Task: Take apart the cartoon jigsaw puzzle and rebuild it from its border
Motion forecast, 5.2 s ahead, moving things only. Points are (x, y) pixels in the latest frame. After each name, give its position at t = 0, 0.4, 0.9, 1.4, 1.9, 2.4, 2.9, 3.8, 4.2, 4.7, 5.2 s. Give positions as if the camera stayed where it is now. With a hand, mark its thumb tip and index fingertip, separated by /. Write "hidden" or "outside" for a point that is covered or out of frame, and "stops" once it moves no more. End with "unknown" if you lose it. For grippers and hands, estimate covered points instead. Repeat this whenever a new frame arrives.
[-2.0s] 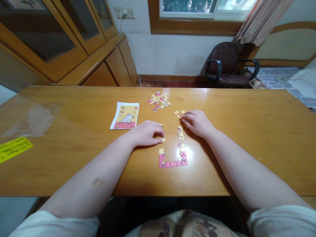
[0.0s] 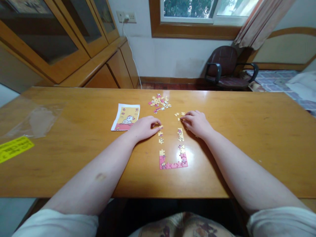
yellow puzzle piece with pink tab: (180, 119) (180, 119) (179, 120) (179, 118) (164, 133) (164, 133) (164, 133) (164, 133) (163, 133) (164, 135) (166, 128)
left hand: (160, 128)/(159, 127) (159, 126)/(159, 127) (161, 133)/(161, 134) (162, 131)/(162, 132) (161, 131)/(161, 132) (162, 132)/(161, 132) (161, 133)/(161, 132) (160, 132)/(161, 134) (161, 132)/(161, 134) (160, 134)/(162, 135) (159, 127)/(159, 127)
right hand: (183, 121)/(181, 119) (182, 118)/(182, 120) (181, 119)/(181, 121) (182, 118)/(183, 121) (166, 135)/(169, 136) (166, 134)/(168, 135) (166, 135)/(168, 135) (164, 135)/(166, 136) (164, 135)/(166, 135) (166, 135)/(166, 136) (170, 128)/(170, 129)

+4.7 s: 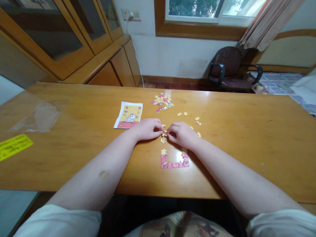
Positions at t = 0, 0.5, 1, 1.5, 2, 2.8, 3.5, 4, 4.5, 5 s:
yellow puzzle piece with pink tab: (166, 134) (168, 127) (165, 127) (168, 127) (166, 130) (167, 129) (166, 130) (165, 126) (164, 125) hidden
small yellow puzzle piece: (179, 114) (179, 114) (179, 114) (179, 114) (179, 114) (179, 114) (179, 114) (179, 114) (180, 114) (176, 121)
left hand: (162, 133)/(164, 134) (161, 126)/(162, 127) (161, 125)/(161, 124) (162, 133)/(163, 131) (163, 126)/(165, 126) (164, 127)/(166, 127) (166, 128)/(166, 127) (165, 126)/(164, 126) stops
right hand: (168, 135)/(168, 135) (172, 128)/(172, 129) (167, 134)/(166, 135) (172, 127)/(172, 128) (168, 130)/(168, 131) (169, 130)/(169, 130) (169, 130)/(169, 130) (167, 132)/(165, 129) (185, 117)/(182, 113) (179, 122)/(178, 120)

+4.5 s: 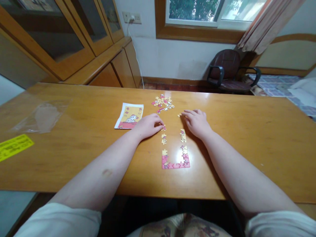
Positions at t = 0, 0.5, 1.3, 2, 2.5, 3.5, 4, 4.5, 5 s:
small yellow puzzle piece: (180, 115) (176, 122) (174, 125) (173, 127) (177, 127) (176, 128) (174, 128) (174, 128) (172, 124)
left hand: (164, 126)/(163, 127) (163, 126)/(163, 126) (163, 125)/(162, 126) (163, 125)/(163, 126) (163, 125)/(162, 126) (172, 138)/(176, 129) (166, 126)/(167, 126) (165, 126)/(166, 125) (170, 132)/(173, 127)
right hand: (185, 118)/(182, 115) (179, 123)/(178, 121) (175, 127)/(176, 126) (176, 126)/(176, 126) (182, 125)/(178, 124) (182, 132)/(181, 131) (201, 114)/(198, 115) (208, 118)/(205, 118) (198, 119)/(194, 119)

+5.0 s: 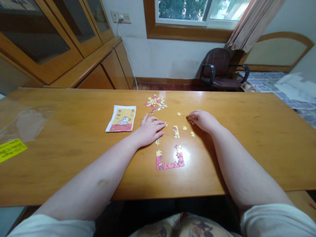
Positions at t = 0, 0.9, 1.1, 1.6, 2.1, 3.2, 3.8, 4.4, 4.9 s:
small yellow puzzle piece: (190, 119) (192, 118) (191, 119) (191, 119) (166, 127) (164, 128) (160, 124) (159, 124) hidden
plain yellow puzzle piece: (185, 128) (185, 128) (185, 128) (185, 128) hidden hidden (185, 127) (184, 126) (176, 123)
left hand: (164, 133)/(168, 127) (159, 126)/(161, 122) (155, 123)/(158, 124) (159, 128)/(157, 128) (163, 130)/(160, 129) (162, 129)/(159, 129) (156, 127)/(159, 127) (157, 125)/(158, 126) (164, 125)/(165, 124)
right hand: (191, 118)/(188, 118) (194, 118)/(192, 118) (194, 119)/(191, 119) (194, 119)/(194, 119) (170, 129)/(168, 128) (170, 123)/(170, 122) (189, 127)/(181, 127) (186, 127)/(183, 126) (179, 121)/(180, 120)

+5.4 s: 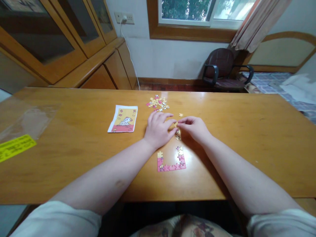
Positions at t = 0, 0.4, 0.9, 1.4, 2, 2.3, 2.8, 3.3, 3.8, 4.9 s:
plain yellow puzzle piece: (176, 124) (173, 127) (174, 128) (174, 128) (177, 125) (176, 126) (176, 125) (176, 125) (178, 124) (165, 145)
left hand: (176, 127)/(175, 123) (173, 128)/(172, 127) (174, 130)/(173, 128) (174, 129)/(173, 128) (177, 130)/(176, 125) (175, 130)/(175, 125) (176, 129)/(173, 124) (176, 128)/(173, 124) (173, 125)/(170, 124) (155, 128)/(156, 127)
right hand: (177, 125)/(177, 124) (184, 122)/(183, 124) (181, 128)/(181, 131) (181, 127)/(180, 129) (178, 127)/(178, 122) (179, 126)/(180, 120) (179, 124)/(180, 125) (178, 129)/(179, 128) (180, 125)/(182, 126) (169, 147)/(167, 147)

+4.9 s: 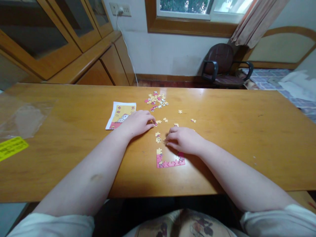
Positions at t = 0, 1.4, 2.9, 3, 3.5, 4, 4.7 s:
small yellow puzzle piece: (165, 120) (166, 122) (167, 124) (166, 123) (171, 126) (171, 127) (172, 131)
left hand: (154, 124)/(154, 124) (166, 130)/(167, 124) (163, 127)/(167, 125) (164, 129)/(168, 126) (167, 135)/(172, 130) (166, 132)/(170, 130) (167, 137)/(172, 133)
right hand: (168, 143)/(166, 143) (186, 115)/(181, 115) (194, 121)/(194, 122) stops

